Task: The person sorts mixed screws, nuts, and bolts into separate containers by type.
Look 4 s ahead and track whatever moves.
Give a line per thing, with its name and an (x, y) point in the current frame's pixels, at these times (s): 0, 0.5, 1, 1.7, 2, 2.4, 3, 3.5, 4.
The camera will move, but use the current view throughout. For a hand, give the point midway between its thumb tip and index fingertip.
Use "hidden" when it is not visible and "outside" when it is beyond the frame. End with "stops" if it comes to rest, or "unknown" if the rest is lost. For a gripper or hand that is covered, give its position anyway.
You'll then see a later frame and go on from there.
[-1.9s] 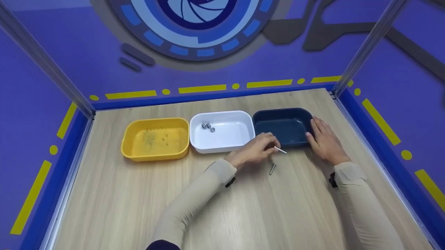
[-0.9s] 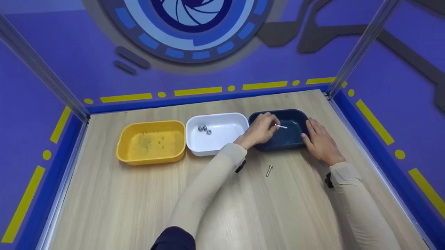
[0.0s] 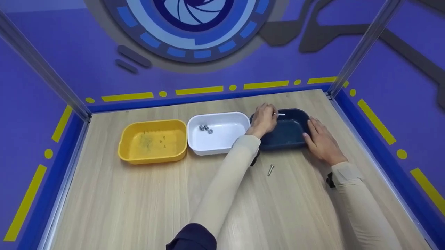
slim silver bolt: (280, 114) hidden hidden hidden hidden hidden (259, 135) stops
left hand: (279, 116) (279, 115) (278, 114) (279, 125) (280, 129) (282, 140) (276, 160) (274, 171) (273, 173)

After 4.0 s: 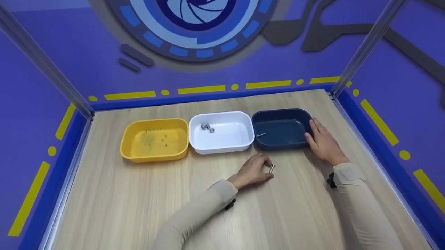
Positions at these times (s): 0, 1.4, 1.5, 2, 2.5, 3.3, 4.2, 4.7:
silver hex bolt: (272, 169) (274, 171) (274, 171) (274, 171) (275, 168) (283, 153) (285, 137) (290, 129)
left hand: (274, 172) (274, 172) (274, 172) (274, 173) (275, 170) (283, 155) (284, 140) (289, 132)

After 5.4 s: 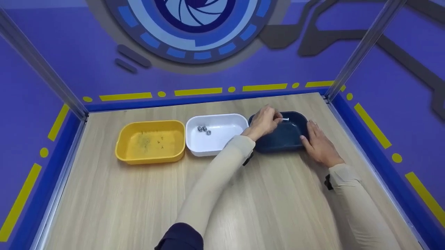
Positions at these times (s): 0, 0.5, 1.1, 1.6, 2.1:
silver hex bolt: (284, 119) (282, 114) hidden hidden (260, 128)
left hand: (283, 122) (281, 117) (283, 117) (274, 125) (262, 133)

